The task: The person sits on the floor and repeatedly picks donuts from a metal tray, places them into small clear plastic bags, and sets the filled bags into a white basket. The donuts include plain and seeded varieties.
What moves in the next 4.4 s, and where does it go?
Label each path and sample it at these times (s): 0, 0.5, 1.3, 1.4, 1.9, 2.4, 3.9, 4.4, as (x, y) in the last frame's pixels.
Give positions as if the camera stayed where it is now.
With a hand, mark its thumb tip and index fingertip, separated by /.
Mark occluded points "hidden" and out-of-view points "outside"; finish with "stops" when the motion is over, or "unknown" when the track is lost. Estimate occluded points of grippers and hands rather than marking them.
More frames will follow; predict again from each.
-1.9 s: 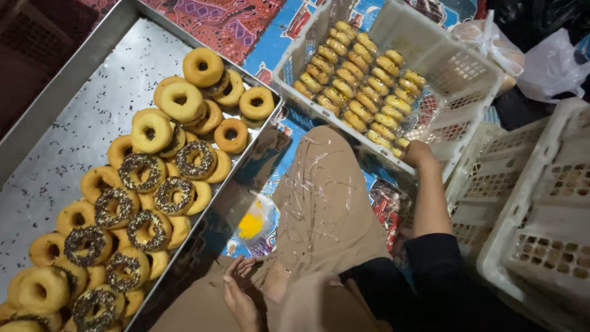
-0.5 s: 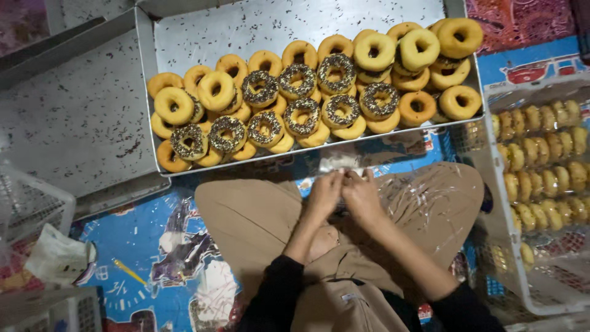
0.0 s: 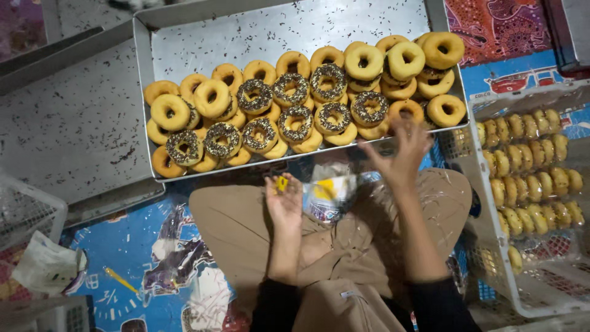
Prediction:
sprinkled donut: (370, 108) (319, 209) (298, 190) (313, 190) (330, 207) (302, 245) (301, 171) (301, 171)
clear plastic bag with yellow label: (282, 185) (283, 189) (297, 193) (313, 194) (330, 211) (302, 245) (301, 171) (301, 171)
clear plastic bag with yellow label: hidden hidden hidden hidden hidden hidden (353, 177) (312, 205)
left hand: (266, 179)/(276, 178) (266, 187)/(280, 177) (305, 192)/(289, 169) (296, 194)/(277, 180) (335, 244)/(336, 234) (289, 207)/(292, 208) (353, 194)/(356, 184) (291, 194)/(296, 182)
right hand: (356, 146)/(385, 127) (322, 227)/(336, 197) (319, 203)/(324, 193) (324, 206)/(328, 202) (351, 238)/(348, 222) (366, 208)/(366, 183) (352, 199)/(350, 185) (317, 220)/(313, 205)

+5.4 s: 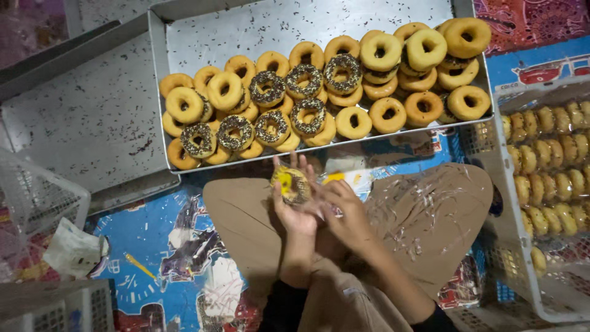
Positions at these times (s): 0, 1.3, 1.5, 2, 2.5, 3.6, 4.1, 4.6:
sprinkled donut: (292, 186) (304, 219) (298, 214) (292, 180) hidden (305, 161) stops
sprinkled donut: (309, 117) (309, 117) (309, 117) (309, 117) (309, 117) (303, 201) (303, 188) (329, 184)
clear plastic bag with yellow label: (290, 186) (304, 220) (298, 210) (291, 181) hidden (305, 161) stops
clear plastic bag with yellow label: hidden hidden hidden hidden (336, 168) (272, 187) (303, 188) (328, 188)
left hand: (280, 187)/(281, 159) (290, 203)/(293, 205) (284, 186)/(280, 187) (277, 184)/(257, 175) (323, 168)/(306, 161) (249, 185)/(260, 171) (286, 191)/(275, 184) (325, 222)/(323, 213)
right hand: (318, 201)/(315, 183) (394, 188)/(392, 177) (315, 207)/(315, 190) (333, 175)/(340, 169) (346, 171)/(342, 166) (303, 215)/(314, 180) (303, 203)/(302, 191) (339, 215)/(331, 205)

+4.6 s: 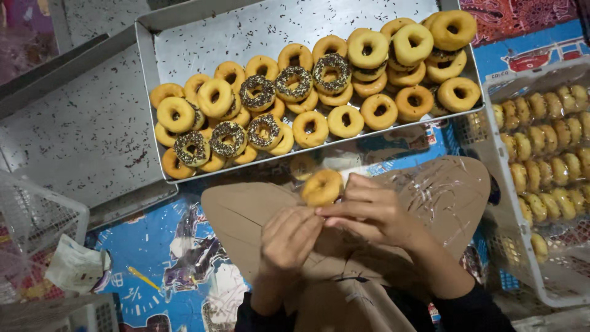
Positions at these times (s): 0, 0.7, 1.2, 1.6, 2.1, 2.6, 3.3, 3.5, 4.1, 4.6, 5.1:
sprinkled donut: hidden hidden hidden hidden (347, 193) (567, 227) (547, 243) stops
sprinkled donut: (303, 166) (303, 166) (303, 166) (328, 174) (361, 184) (583, 224) (560, 241) stops
sprinkled donut: (323, 188) (299, 221) (282, 203) (312, 192) (355, 176) (589, 222) (574, 241) stops
sprinkled donut: (265, 132) (265, 132) (265, 132) (265, 132) (265, 132) (265, 132) (265, 132) (265, 132) (265, 132) (265, 132) (268, 196)
clear plastic bag with yellow label: hidden hidden hidden hidden (351, 193) (566, 227) hidden hidden hidden hidden hidden
clear plastic bag with yellow label: (303, 166) (303, 166) (303, 166) (331, 173) (372, 183) outside hidden hidden hidden hidden hidden
clear plastic bag with yellow label: (323, 192) (299, 217) (282, 204) (313, 192) (357, 176) (589, 222) hidden hidden hidden hidden hidden
clear plastic bag with yellow label: hidden hidden hidden hidden hidden hidden (353, 175) (331, 181) (351, 172) (225, 205) (256, 197)
left hand: (322, 226)/(318, 217) (281, 186)/(280, 187) (269, 205)/(267, 212) (296, 169)/(293, 178) (341, 187)/(337, 169) (331, 198)/(343, 192) (335, 197)/(328, 179) (339, 197)/(324, 180) (365, 203)/(359, 181) (211, 208)/(218, 196) (243, 194)/(250, 171)
right hand: (335, 218)/(326, 209) (325, 222)/(312, 184) (294, 203)/(301, 206) (304, 172)/(315, 174) (351, 199)/(357, 165) (584, 236)/outside (368, 179)/(368, 168) (328, 173)/(329, 164) (352, 199)/(352, 176) (269, 152)/(278, 117) (286, 212)/(278, 182)

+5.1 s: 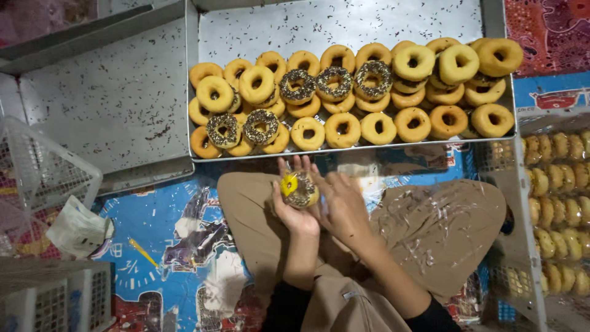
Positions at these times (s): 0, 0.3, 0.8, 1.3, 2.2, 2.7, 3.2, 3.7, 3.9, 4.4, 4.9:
sprinkled donut: (300, 189) (299, 179) (328, 195) (373, 220) (304, 185) (322, 174) (325, 169) stops
sprinkled donut: (261, 126) (261, 126) (261, 126) (261, 126) (261, 126) (261, 126) (261, 126) (261, 126) (267, 136) (284, 185) (372, 252)
clear plastic bag with yellow label: (296, 187) (299, 180) (343, 219) (374, 223) (306, 185) (322, 174) (325, 169) stops
clear plastic bag with yellow label: hidden hidden hidden hidden hidden hidden (366, 187) (219, 204) (229, 202) (280, 185) (371, 249)
left hand: (275, 183)/(284, 162) (300, 181)/(305, 154) (338, 204)/(348, 197) (372, 245)/(370, 239) (293, 193)/(290, 192) (315, 173)/(306, 174) (378, 201)/(381, 194) (205, 203)/(220, 187) (207, 202)/(221, 186) (276, 186)/(280, 165) (357, 227)/(354, 221)
right hand: (317, 208)/(315, 177) (324, 199)/(331, 190) (361, 238)/(352, 224) (383, 247)/(378, 230) (325, 184)/(323, 189) (356, 176)/(360, 158) (373, 211)/(370, 197) (273, 163)/(295, 122) (273, 152)/(282, 125) (309, 206)/(305, 183) (378, 228)/(376, 218)

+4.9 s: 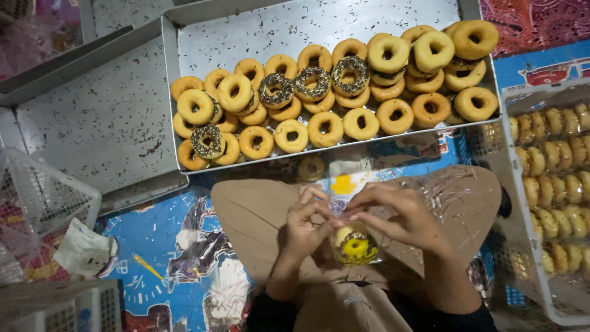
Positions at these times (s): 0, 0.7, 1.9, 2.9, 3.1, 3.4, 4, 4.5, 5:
sprinkled donut: (353, 243) (299, 226) hidden (308, 165) stops
sprinkled donut: (276, 90) (276, 90) (276, 90) (286, 103) (287, 191) (261, 186) (292, 194) (323, 225) (317, 208)
clear plastic bag with yellow label: (353, 241) (299, 227) hidden (308, 165) stops
clear plastic bag with yellow label: hidden hidden (344, 170) (229, 197) (252, 190) (251, 187) (291, 194) (322, 222) (317, 212)
left hand: (335, 221)/(334, 215) (283, 222)/(283, 218) (339, 173)/(328, 165) (211, 194)/(221, 180) (234, 187)/(239, 172) (241, 184)/(236, 162) (254, 195)/(252, 183) (326, 213)/(316, 209) (316, 238)/(309, 229)
right hand: (354, 219)/(351, 209) (391, 183)/(396, 157) (352, 187)/(346, 179) (290, 118)/(297, 94) (296, 203)/(293, 169) (283, 203)/(276, 177) (300, 202)/(299, 191) (341, 208)/(344, 204) (334, 238)/(325, 232)

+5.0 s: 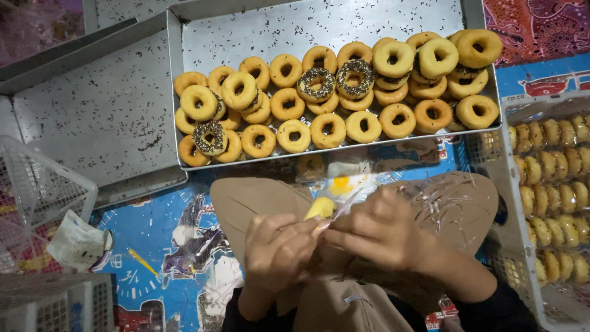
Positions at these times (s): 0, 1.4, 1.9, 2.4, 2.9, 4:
sprinkled donut: hidden hidden (470, 207) outside hidden hidden
sprinkled donut: (310, 167) hidden (469, 196) outside hidden hidden
sprinkled donut: (320, 209) hidden (468, 185) outside hidden hidden
clear plastic bag with yellow label: hidden hidden (470, 207) outside hidden hidden
clear plastic bag with yellow label: (310, 167) hidden (469, 196) outside hidden hidden
clear plastic bag with yellow label: (320, 213) hidden (481, 184) outside hidden hidden
left hand: (319, 239)/(311, 231) (306, 164)/(302, 169) (374, 204)/(374, 180) (312, 200)/(328, 192) (335, 189)/(329, 172) (246, 218)/(249, 191)
right hand: (336, 240)/(328, 234) (314, 169)/(319, 163) (467, 209)/(493, 184) outside (496, 189)/(488, 178) (285, 243)/(273, 218)

